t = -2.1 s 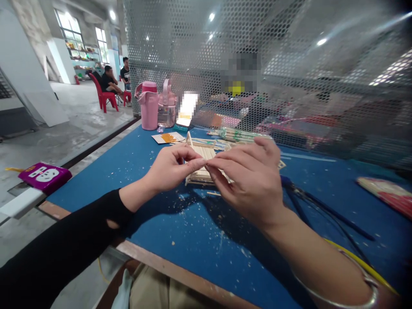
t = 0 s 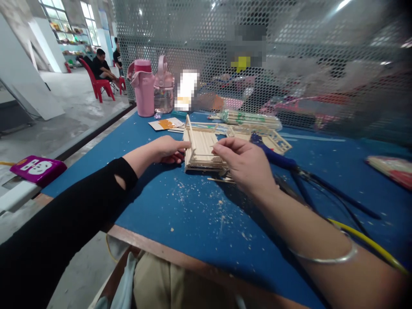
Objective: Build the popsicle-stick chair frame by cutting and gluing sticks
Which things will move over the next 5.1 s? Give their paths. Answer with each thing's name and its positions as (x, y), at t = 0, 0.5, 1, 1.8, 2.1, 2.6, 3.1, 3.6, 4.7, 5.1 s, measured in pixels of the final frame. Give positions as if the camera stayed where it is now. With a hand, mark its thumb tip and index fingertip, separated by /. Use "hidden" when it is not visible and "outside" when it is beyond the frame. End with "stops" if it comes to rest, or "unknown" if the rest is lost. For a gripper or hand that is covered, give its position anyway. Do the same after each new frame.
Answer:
wooden stick chair frame: (204, 149) (205, 141) (216, 152) (223, 152) (223, 152) (226, 153) (227, 153) (227, 155) (230, 157) (231, 157)
short wooden stick piece: (213, 153) (216, 176) (192, 188) (191, 187) (193, 183) (185, 188) (186, 183) (186, 184) (188, 185) (189, 186)
left hand: (193, 149)/(186, 154) (189, 152)/(184, 144) (192, 166)/(192, 154) (187, 181)/(181, 173) (178, 173)/(171, 163) (183, 184)/(181, 189) (184, 185)/(185, 191) (185, 186)/(186, 191) (180, 189)/(184, 198) (180, 188)/(186, 193)
right hand: (213, 145)/(214, 149) (218, 172)/(219, 178) (199, 185)/(197, 193) (194, 178)/(194, 186) (196, 177)/(196, 185) (188, 183)/(185, 188) (190, 182)/(187, 189) (189, 184)/(185, 188) (193, 186)/(183, 188) (197, 185)/(189, 190)

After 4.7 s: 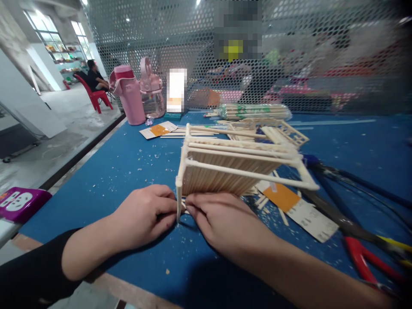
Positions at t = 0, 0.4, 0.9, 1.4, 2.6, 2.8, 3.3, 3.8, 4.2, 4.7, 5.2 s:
wooden stick chair frame: (230, 167) (231, 166) (230, 163) (231, 160) (186, 157) (187, 154) (206, 148) (199, 155) (201, 159) (197, 163) (195, 169)
short wooden stick piece: (184, 203) (186, 205) (188, 206) hidden (204, 183) (215, 186) (261, 141) (198, 150) (187, 156) (184, 159) (184, 163)
left hand: (174, 212)/(181, 221) (173, 211)/(182, 216) (172, 208)/(180, 206) (188, 192)/(192, 181) (181, 186)/(179, 172) (178, 177)/(177, 175) (186, 157)/(185, 149) (190, 169)/(191, 157) (190, 169)/(193, 154) (184, 163)/(191, 166) (185, 154)/(188, 169)
right hand: (190, 205)/(180, 207) (194, 203)/(188, 208) (197, 211)/(189, 210) (202, 206)/(198, 212) (214, 177)/(210, 184) (216, 194)/(226, 206) (274, 123)/(275, 129) (209, 146)/(200, 153) (193, 150)/(192, 161) (191, 153)/(192, 165) (190, 157)/(193, 169)

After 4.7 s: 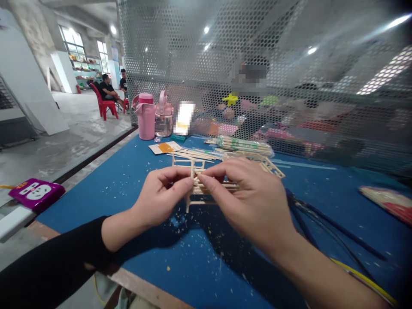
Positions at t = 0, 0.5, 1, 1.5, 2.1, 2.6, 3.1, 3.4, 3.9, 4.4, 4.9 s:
wooden stick chair frame: (203, 180) (201, 185) (203, 185) (203, 187) (204, 187) (202, 185) (203, 187) (203, 188) (203, 187) (214, 186) (224, 185)
short wooden stick piece: (196, 176) (196, 179) (197, 177) (198, 176) (197, 178) (196, 179) (195, 182) (198, 185) hidden hidden hidden
left hand: (196, 179)/(199, 182) (198, 172)/(197, 183) (197, 173)/(194, 186) (201, 175)/(199, 188) (203, 183)/(204, 186) (199, 179)/(202, 186) (198, 186)/(204, 184) (199, 189)/(205, 185) (202, 191)/(212, 188) (211, 175)/(210, 186) (217, 179)/(231, 175)
right hand: (202, 172)/(202, 181) (201, 175)/(201, 184) (215, 172)/(207, 170) (202, 173)/(198, 178) (203, 175)/(199, 180) (205, 179)/(198, 180) (204, 179)/(196, 182) (210, 180)/(197, 187) (211, 183)/(195, 187) (216, 172)/(207, 175) (230, 171)/(213, 171)

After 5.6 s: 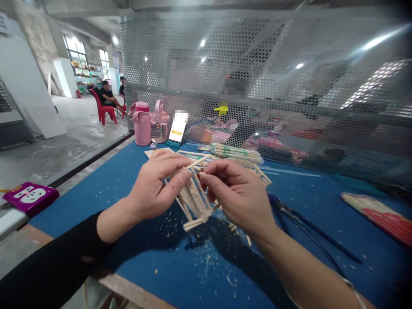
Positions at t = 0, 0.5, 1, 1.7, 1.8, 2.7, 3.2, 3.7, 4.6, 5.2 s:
wooden stick chair frame: (192, 192) (187, 199) (185, 203) (187, 196) (190, 197) (193, 210) (195, 212) (193, 210) (190, 211) (190, 209)
short wooden stick piece: (197, 173) (197, 179) (207, 192) (228, 234) (226, 226) (210, 247) (226, 234) (222, 232) (217, 233) (215, 231)
left hand: (191, 173)/(199, 170) (188, 172)/(194, 160) (180, 238)/(169, 232) (172, 198)/(166, 202) (176, 201)/(169, 206) (208, 229)/(217, 228) (217, 234)/(223, 231) (222, 233)/(228, 231) (219, 235)/(222, 233) (212, 235)/(213, 230)
right hand: (200, 173)/(203, 177) (204, 179)/(200, 184) (211, 192)/(207, 195) (233, 232)/(228, 235) (232, 225)/(229, 228) (216, 251)/(211, 253) (236, 240)/(230, 247) (233, 243)/(225, 250) (225, 240)/(229, 239) (215, 239)/(222, 243)

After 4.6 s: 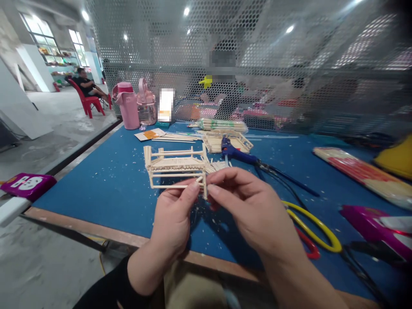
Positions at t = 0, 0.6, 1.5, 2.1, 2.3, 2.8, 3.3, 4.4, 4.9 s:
wooden stick chair frame: (176, 167) (176, 166) (177, 165) (177, 168) (176, 168) (175, 164) (183, 151) (195, 164) (192, 157)
left hand: (200, 180)/(204, 180) (195, 181)/(198, 180) (195, 182)/(197, 182) (199, 184)/(203, 182) (198, 185)/(202, 183) (197, 181)/(200, 178) (205, 166)/(202, 176) (211, 182)/(199, 198) (204, 180)/(198, 190)
right hand: (205, 183)/(209, 182) (198, 185)/(203, 186) (201, 183)/(200, 183) (203, 181)/(199, 183) (201, 180)/(205, 181) (199, 182)/(207, 174) (219, 158)/(207, 147) (210, 182)/(205, 168) (202, 180)/(189, 171)

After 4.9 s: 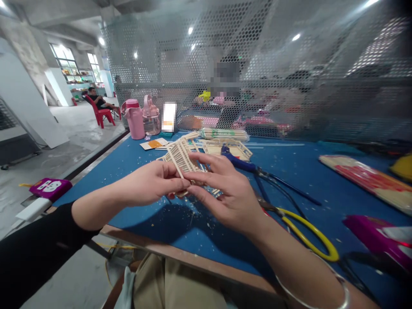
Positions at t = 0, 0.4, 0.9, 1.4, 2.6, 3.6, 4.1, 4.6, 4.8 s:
wooden stick chair frame: (183, 165) (182, 162) (192, 170) (189, 166) stops
short wooden stick piece: hidden (192, 178) (196, 172) (187, 187) (188, 187) (189, 188) stops
left hand: (192, 184)/(187, 193) (195, 193)/(196, 184) (194, 193)/(188, 184) (192, 190)/(187, 188) (188, 189)/(189, 193) (189, 190)/(190, 193) (190, 192)/(190, 194) (194, 195)/(193, 193) (192, 194)/(191, 193)
right hand: (191, 184)/(181, 177) (194, 176)/(191, 175) (207, 175)/(202, 174) (193, 185)/(188, 187) (197, 185)/(193, 194) (194, 183)/(188, 190) (193, 183)/(193, 192) (195, 186)/(196, 193) (197, 186)/(194, 193)

